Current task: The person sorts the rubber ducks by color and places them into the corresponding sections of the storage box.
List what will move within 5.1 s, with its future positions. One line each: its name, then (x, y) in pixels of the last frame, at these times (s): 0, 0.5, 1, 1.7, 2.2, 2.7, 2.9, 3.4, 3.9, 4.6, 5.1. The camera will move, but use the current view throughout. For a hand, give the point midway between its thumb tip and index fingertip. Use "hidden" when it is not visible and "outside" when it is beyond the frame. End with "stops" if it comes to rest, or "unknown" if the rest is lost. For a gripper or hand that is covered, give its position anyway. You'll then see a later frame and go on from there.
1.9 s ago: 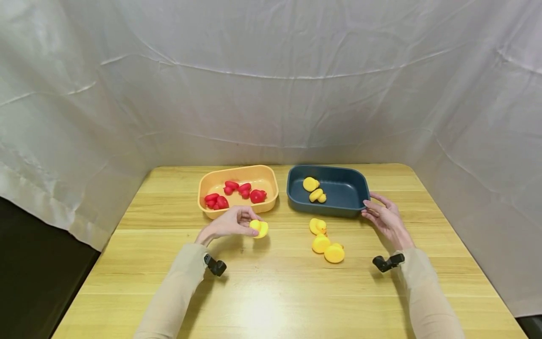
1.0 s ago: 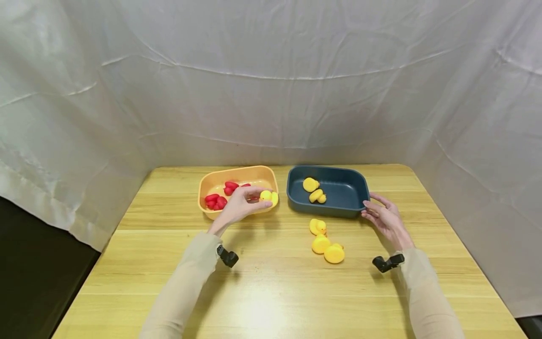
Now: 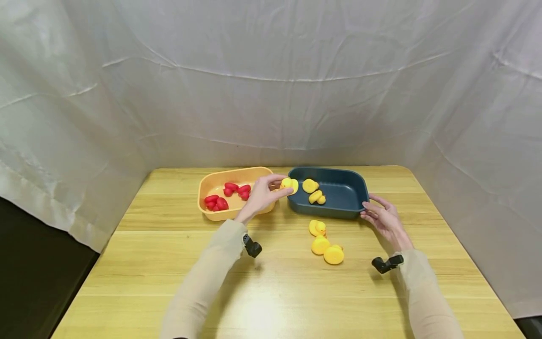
yellow rubber duck: (290, 186) (298, 184) (300, 185) (302, 191) (302, 200) stops
left hand: (292, 185) (302, 184) (305, 183) (307, 183) (307, 184) (308, 189) (308, 193) (308, 204) (311, 217) (317, 225) (317, 227)

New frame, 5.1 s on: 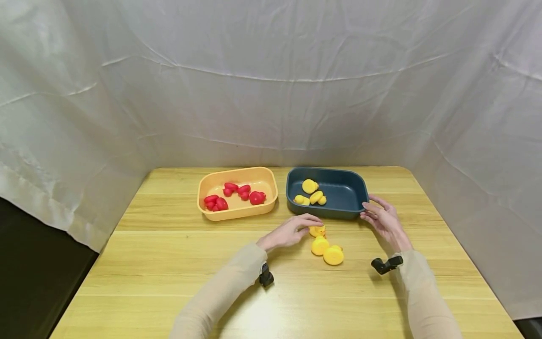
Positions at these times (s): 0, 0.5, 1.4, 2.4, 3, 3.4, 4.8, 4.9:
yellow rubber duck: (317, 230) (312, 232) (307, 235) (304, 227) (306, 216) (310, 206) (327, 188) (328, 187)
left hand: (317, 227) (316, 229) (313, 230) (311, 222) (313, 211) (318, 202) (335, 183) (336, 183)

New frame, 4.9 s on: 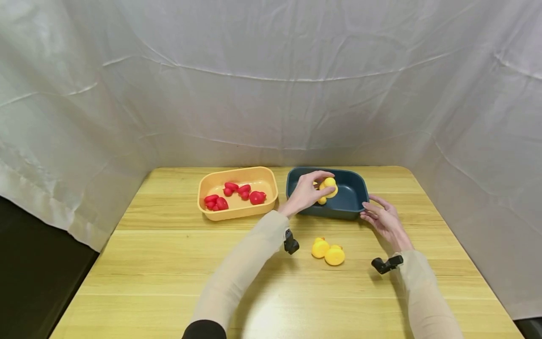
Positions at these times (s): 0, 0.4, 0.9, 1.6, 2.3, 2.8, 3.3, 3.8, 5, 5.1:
yellow rubber duck: (329, 187) (333, 187) (337, 189) (341, 195) (337, 203) stops
left hand: (336, 183) (341, 182) (345, 185) (350, 187) (345, 188) (341, 193) (339, 200) (334, 211) (327, 237) (327, 238)

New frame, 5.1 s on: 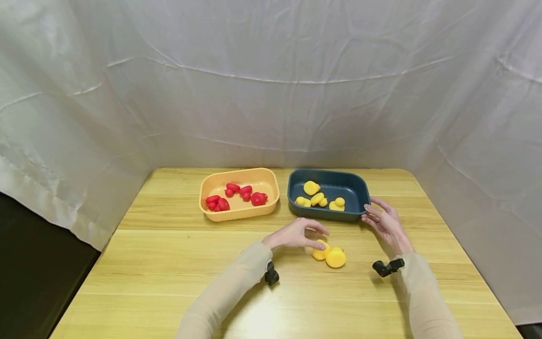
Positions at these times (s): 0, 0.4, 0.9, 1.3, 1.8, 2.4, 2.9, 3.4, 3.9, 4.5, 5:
yellow rubber duck: (321, 251) (321, 251) (322, 250) (322, 250) (322, 243) (324, 229) (324, 220) (326, 209) (323, 196) (325, 183) (327, 180)
left hand: (328, 240) (326, 246) (325, 251) (325, 250) (326, 243) (327, 230) (327, 220) (329, 208) (327, 197) (327, 183) (332, 179)

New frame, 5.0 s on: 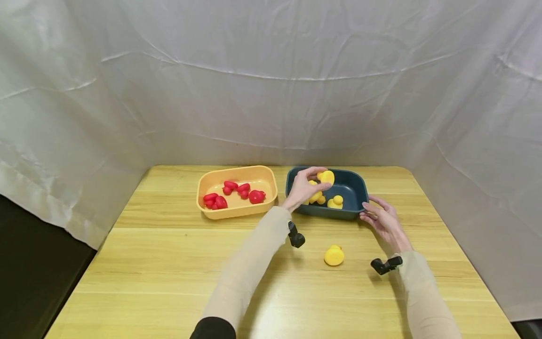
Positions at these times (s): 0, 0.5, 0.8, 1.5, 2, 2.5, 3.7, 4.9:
yellow rubber duck: (326, 178) (325, 178) (327, 180) (343, 186) stops
left hand: (330, 177) (331, 177) (331, 178) (331, 179) (334, 184) (335, 197) (336, 239) (336, 252)

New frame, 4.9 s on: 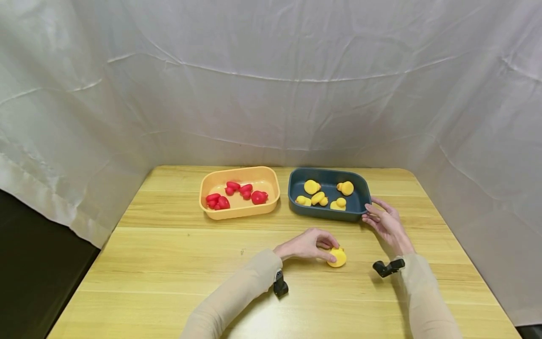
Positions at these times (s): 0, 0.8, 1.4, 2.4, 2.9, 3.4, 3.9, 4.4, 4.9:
yellow rubber duck: (336, 257) (335, 255) (335, 244) (330, 212) (331, 196) (332, 187) stops
left hand: (338, 254) (339, 252) (337, 241) (332, 210) (332, 193) (335, 185) (333, 183) (333, 181) (326, 181)

